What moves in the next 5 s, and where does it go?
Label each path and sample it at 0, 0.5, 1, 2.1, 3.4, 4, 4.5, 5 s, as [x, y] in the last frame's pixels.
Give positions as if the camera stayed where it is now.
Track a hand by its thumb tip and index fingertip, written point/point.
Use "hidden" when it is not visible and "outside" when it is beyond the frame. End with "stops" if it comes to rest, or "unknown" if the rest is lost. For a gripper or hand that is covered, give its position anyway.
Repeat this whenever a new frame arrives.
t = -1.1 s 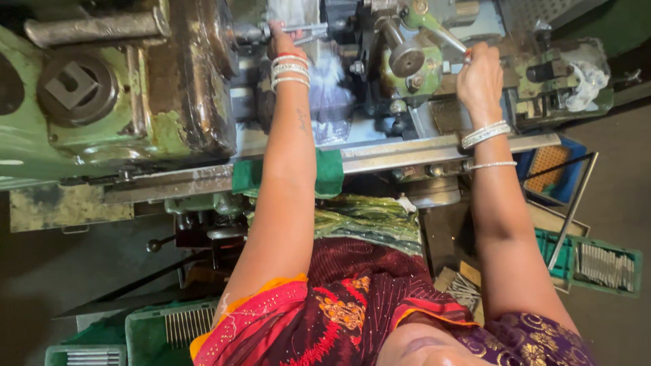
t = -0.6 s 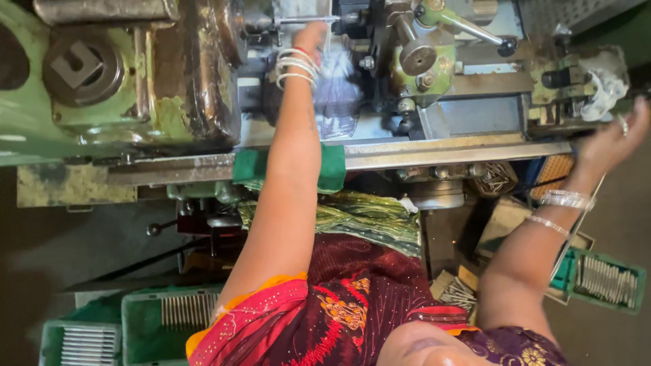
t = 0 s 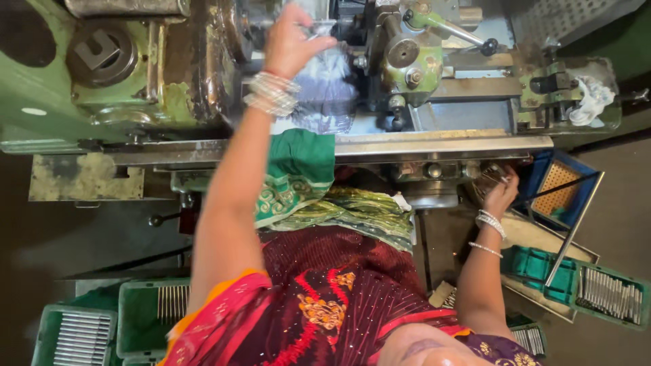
steel rod: hidden [145, 234] [176, 272] hidden hidden hidden hidden hidden
steel rod: hidden hidden hidden hidden outside [117, 348] [269, 229] [270, 242]
metal driving dog clamp: hidden [141, 230] [180, 262] [243, 211] [234, 243] [219, 231] [277, 201] [272, 210]
left hand: [328, 40]/[305, 18] [156, 216]/[143, 218] [187, 258]/[170, 259] [177, 309]/[169, 303] outside [117, 323]/[121, 320] [274, 218]/[268, 189] [275, 217]/[273, 206]
right hand: [497, 170]/[509, 158] [297, 220]/[296, 218] [197, 243]/[199, 248] [254, 215]/[257, 222] [248, 243]/[250, 248] [238, 231]/[238, 238] [292, 206]/[288, 212] [293, 208]/[294, 207]

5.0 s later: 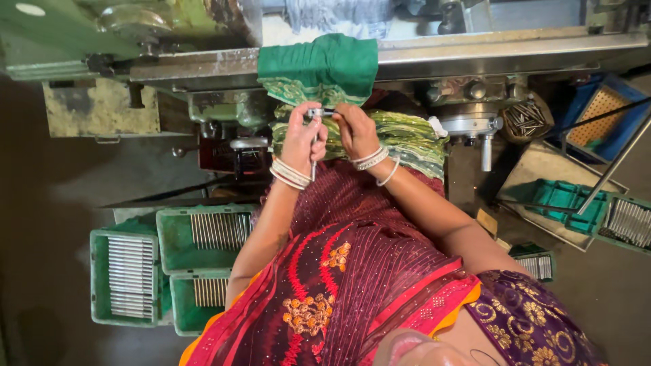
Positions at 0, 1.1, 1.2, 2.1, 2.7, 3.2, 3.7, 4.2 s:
steel rod: [314, 147] [280, 137] [279, 132] outside outside outside outside outside
metal driving dog clamp: [315, 113] [280, 135] [279, 130] outside outside outside outside outside
left hand: [319, 120]/[316, 109] [293, 118]/[275, 133] [291, 111]/[273, 129] outside outside outside outside outside
right hand: [338, 111]/[337, 111] [384, 116]/[387, 125] [403, 108]/[401, 115] outside outside stops

